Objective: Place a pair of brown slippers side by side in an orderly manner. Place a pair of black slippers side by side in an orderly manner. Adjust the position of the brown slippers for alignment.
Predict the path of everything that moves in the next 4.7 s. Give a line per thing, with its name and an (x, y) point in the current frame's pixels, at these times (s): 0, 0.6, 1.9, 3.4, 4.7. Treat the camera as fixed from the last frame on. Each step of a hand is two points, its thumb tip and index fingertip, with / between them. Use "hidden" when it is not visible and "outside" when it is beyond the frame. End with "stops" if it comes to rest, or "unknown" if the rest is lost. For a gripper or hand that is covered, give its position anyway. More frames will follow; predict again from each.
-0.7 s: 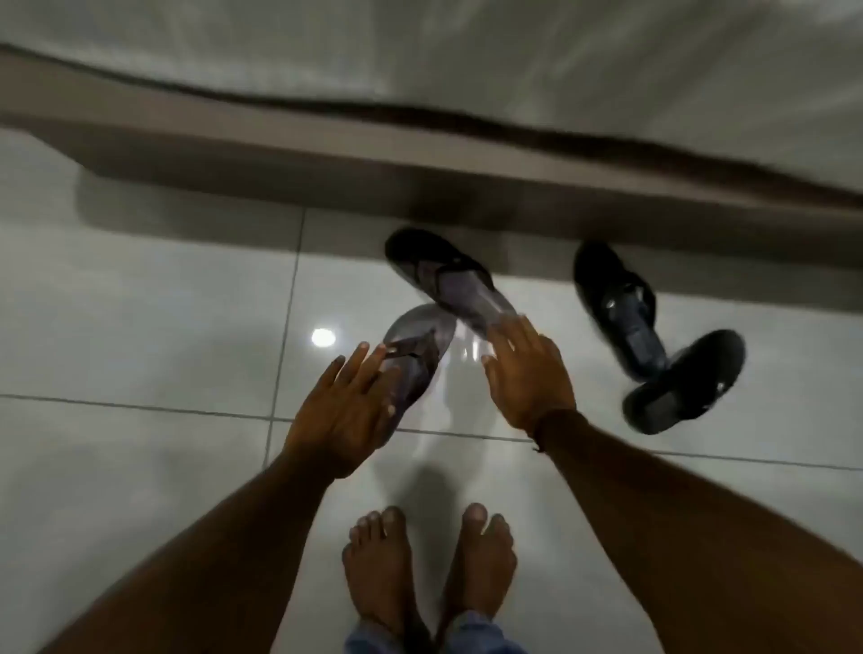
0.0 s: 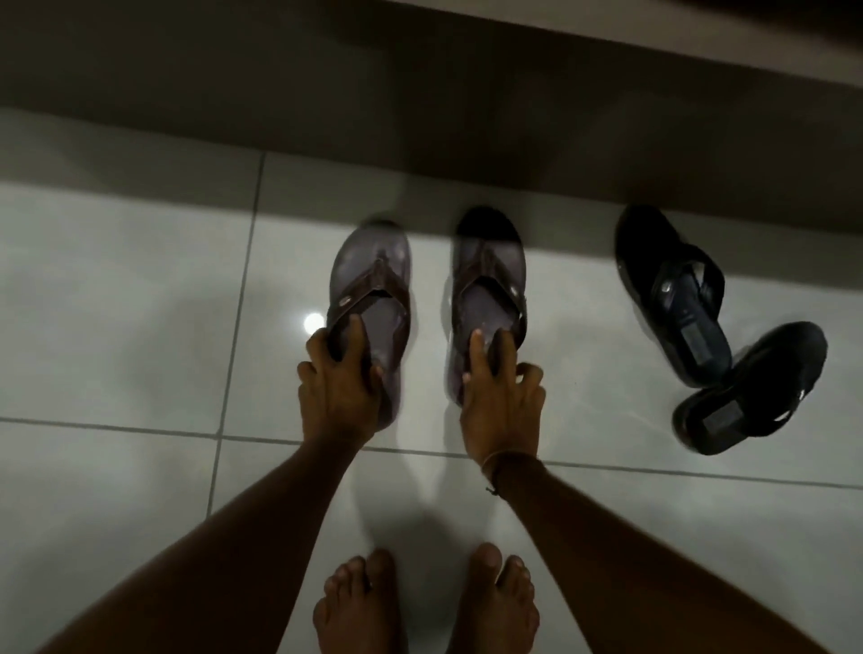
brown slipper (left foot): (369, 321) (402, 316) (450, 319) (361, 337) (364, 334)
brown slipper (right foot): (488, 307) (479, 313) (500, 321) (440, 333) (442, 340)
black slipper (left foot): (673, 295) (673, 295) (694, 322) (681, 322) (681, 322)
black slipper (right foot): (751, 388) (751, 388) (755, 323) stops
left hand: (387, 365)/(358, 317) (415, 371)/(391, 314) (686, 400)/(702, 362) (352, 424)/(337, 362) (555, 438)/(550, 388)
right hand: (470, 379)/(482, 334) (453, 387)/(470, 339) (741, 382)/(755, 347) (429, 415)/(446, 362) (626, 419)/(654, 387)

